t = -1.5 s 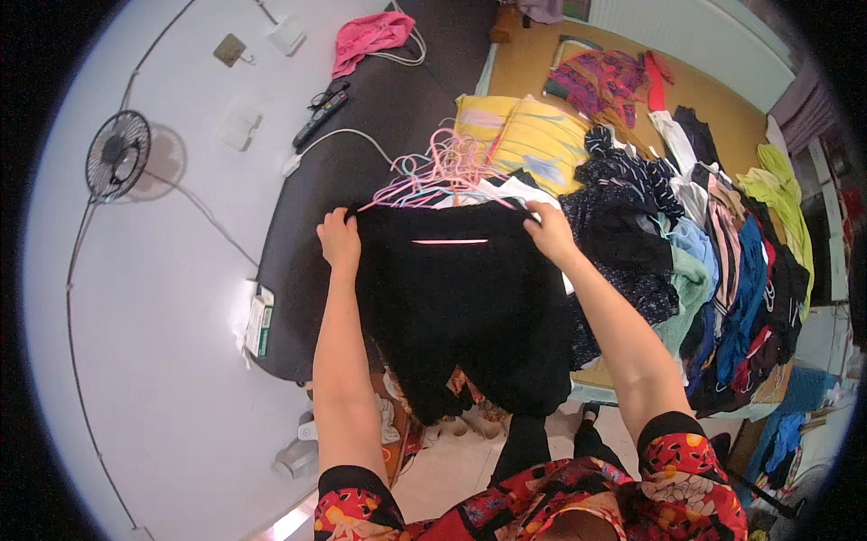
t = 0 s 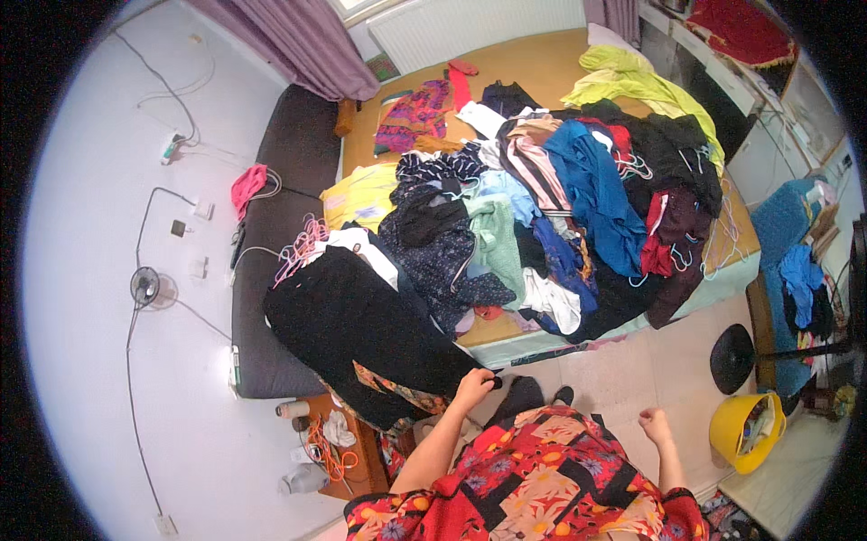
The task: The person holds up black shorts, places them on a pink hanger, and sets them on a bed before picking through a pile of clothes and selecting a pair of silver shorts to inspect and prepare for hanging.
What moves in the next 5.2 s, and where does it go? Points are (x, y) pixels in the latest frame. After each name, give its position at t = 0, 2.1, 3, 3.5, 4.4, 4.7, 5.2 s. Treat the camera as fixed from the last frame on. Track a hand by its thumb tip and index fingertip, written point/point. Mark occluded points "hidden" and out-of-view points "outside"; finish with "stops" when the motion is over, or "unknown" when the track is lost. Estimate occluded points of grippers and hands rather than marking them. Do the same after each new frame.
mint green knit garment: (496, 243) (469, 230) (463, 280) stops
small black garment: (530, 249) (530, 249) (520, 251) (464, 218) stops
teal blue garment: (599, 196) (599, 196) (599, 196) (599, 196) (599, 196) (587, 188) (633, 161)
left hand: (492, 384)/(491, 376) (511, 223)/(503, 196) (513, 255)/(515, 232) (430, 208)/(439, 210) (573, 223)/(559, 214) (587, 212)/(565, 206) (652, 223)/(652, 220)
right hand: (638, 420)/(639, 414) (681, 375)/(678, 372) (674, 347)/(673, 343) (661, 348)/(659, 344) (674, 332)/(670, 327) (714, 332)/(712, 329) (722, 301)/(716, 303)

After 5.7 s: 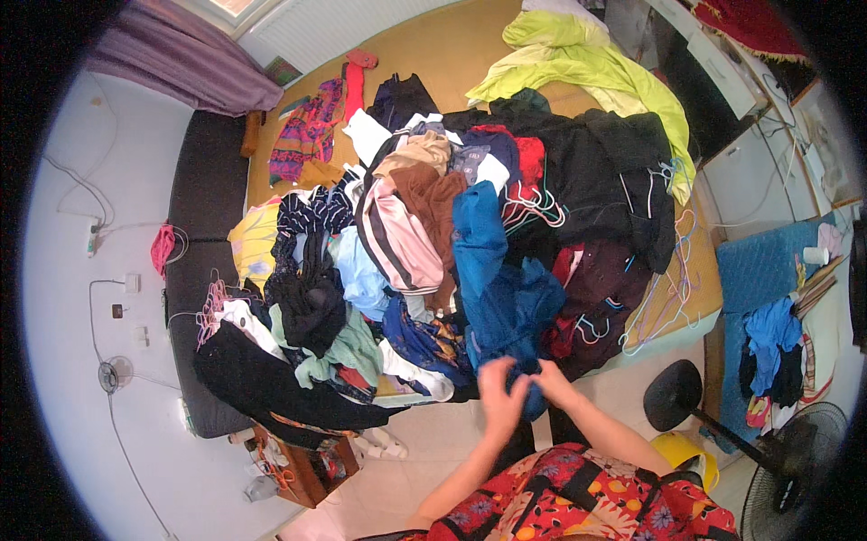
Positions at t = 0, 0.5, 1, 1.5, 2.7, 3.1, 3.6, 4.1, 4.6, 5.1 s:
teal blue garment: (504, 298) (379, 303) (423, 300) stops
white and gray garment: (488, 172) (488, 172) (488, 172) (488, 172) (412, 167) (409, 174) (477, 178) stops
wide black plastic hanger: hidden hidden hidden (473, 214) (381, 263) (369, 274) (354, 297) (403, 334) (576, 326) (637, 309)
left hand: (522, 380)/(512, 366) (361, 348)/(354, 325) (425, 283)/(420, 254) (481, 234)/(491, 215) (376, 218)/(362, 208) (360, 238)/(349, 232) (319, 264)/(307, 261) (347, 270)/(348, 278) (562, 251)/(557, 250) (612, 252)/(603, 237)
right hand: (524, 378)/(519, 365) (407, 405)/(395, 376) (523, 380)/(521, 371) (607, 380)/(606, 372) (584, 317)/(581, 309) (617, 346)/(614, 338) (610, 344)/(607, 336) (543, 337)/(544, 308) (620, 346)/(582, 342) (669, 370)/(664, 351)

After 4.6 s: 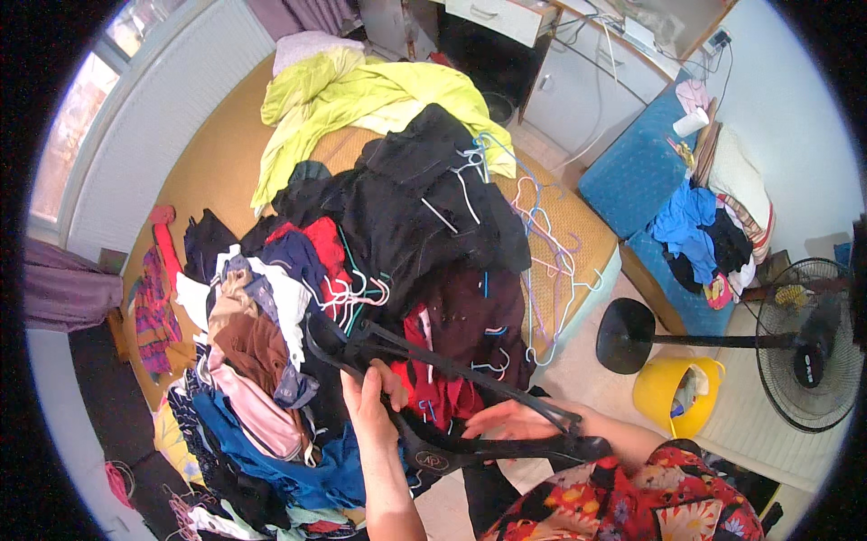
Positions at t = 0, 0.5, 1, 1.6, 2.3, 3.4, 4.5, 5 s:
wide black plastic hanger: (447, 422) (521, 341) (648, 271) (635, 268) (555, 253) stops
bunch of black clothes on hangers: (373, 264) (373, 264) (373, 264) (373, 264) (373, 264) (294, 316) (274, 320) (274, 320)
navy blue garment: (295, 257) (295, 257) (295, 257) (295, 257) (295, 257) hidden (271, 341) (260, 355)
left hand: (374, 370)/(373, 364) (444, 313)/(429, 297) (463, 376)/(460, 368) (482, 379)/(478, 373) (392, 366)/(369, 349) (244, 384)/(229, 360) (232, 359)/(238, 358) (204, 384)/(209, 377)
right hand: (510, 411)/(470, 421) (592, 376)/(575, 359) (657, 322)/(654, 313) (655, 327)/(651, 314) (572, 312)/(572, 305) (552, 329)/(554, 313) (530, 361)/(523, 355) (531, 364)/(526, 357)

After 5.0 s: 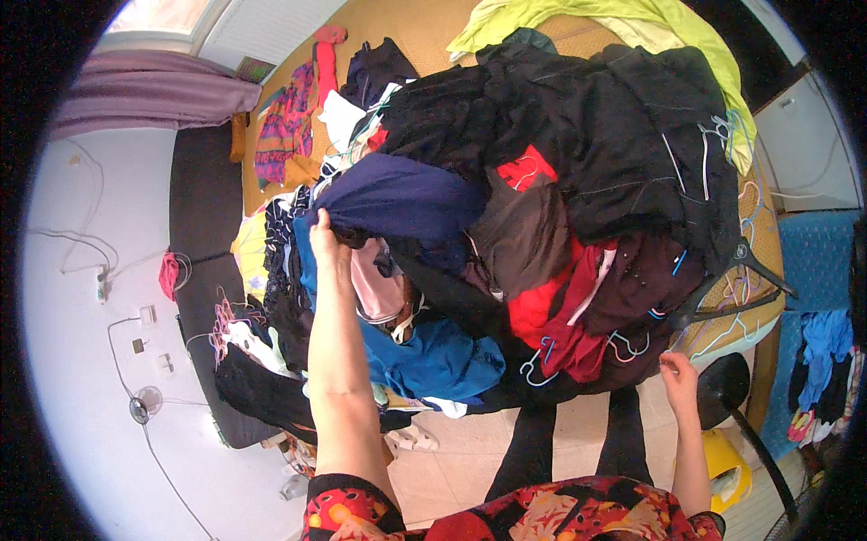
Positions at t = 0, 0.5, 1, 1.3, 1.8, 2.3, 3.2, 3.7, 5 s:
navy blue garment: (404, 200) (394, 219) (538, 303) (529, 328) (381, 306) (392, 311) stops
red clothes on hangers: (561, 319) (561, 319) (561, 319) (561, 319) (561, 319) (561, 319) (576, 324) (579, 322) (552, 347)
silver shorts: hidden hidden hidden hidden hidden (501, 308) (501, 308) (515, 288) (316, 406)
left hand: (319, 206)/(329, 200) (302, 234)/(300, 228) (541, 375)/(549, 368) (571, 438)/(582, 436) (435, 303)/(436, 293) (464, 275)/(467, 271) (578, 327)/(570, 317) (527, 305)/(514, 285) (267, 511)/(257, 515)
right hand: (664, 368)/(664, 359) (669, 371)/(668, 361) (650, 362)/(648, 351) (589, 370)/(585, 350) (635, 353)/(635, 345) (653, 372)/(653, 361) (622, 339)/(622, 323) (617, 350)/(633, 331) (550, 379)/(544, 363)

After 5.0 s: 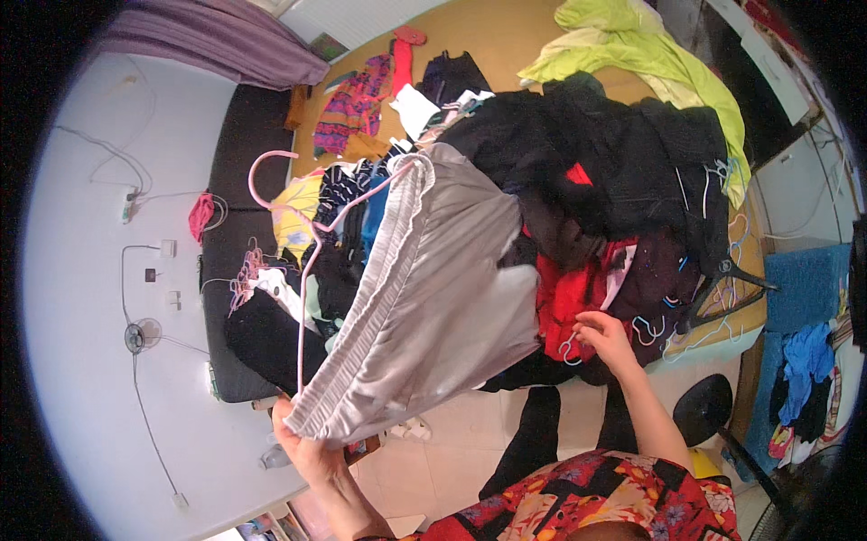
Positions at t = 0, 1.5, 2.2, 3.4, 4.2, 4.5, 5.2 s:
silver shorts: (427, 291) (383, 396) (500, 350) (486, 367) outside outside (498, 501)
pink wire hanger: (332, 250) (705, 313) (668, 273) (669, 255) stops
left hand: (322, 414)/(303, 421) (340, 432)/(327, 444) (401, 417)/(405, 411) (517, 411)/(511, 400) (378, 499)/(372, 487) (431, 479)/(419, 454) (319, 397)/(310, 389)
right hand: (581, 330)/(576, 318) (672, 248)/(657, 249) (656, 268)/(664, 265) (488, 449)/(484, 447) (694, 522)/(705, 525) (795, 406)/(807, 404) (673, 435)/(694, 440)

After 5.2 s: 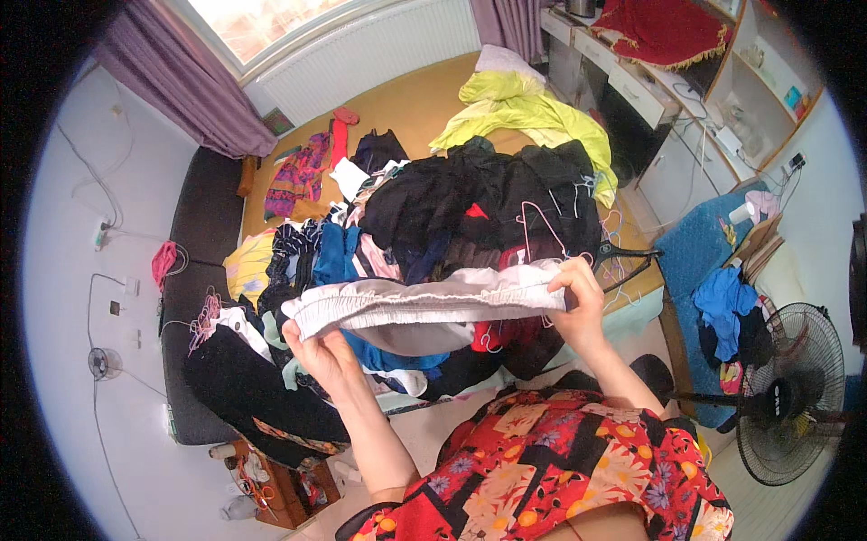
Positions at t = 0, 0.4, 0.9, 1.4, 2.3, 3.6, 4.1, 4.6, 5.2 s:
silver shorts: (427, 306) (486, 305) (519, 272) (484, 278) (477, 298) (399, 374) outside outside outside
left hand: (303, 321)/(297, 316) (413, 332)/(399, 326) (517, 289)/(545, 279) (456, 303)/(477, 274) (398, 288)/(383, 274) (292, 419)/(294, 385) outside outside unknown
right hand: (546, 296)/(556, 285) (553, 290)/(567, 282) (542, 283)/(558, 271) (518, 322)/(524, 302) (687, 249)/(685, 246) (591, 254)/(591, 250) outside outside outside

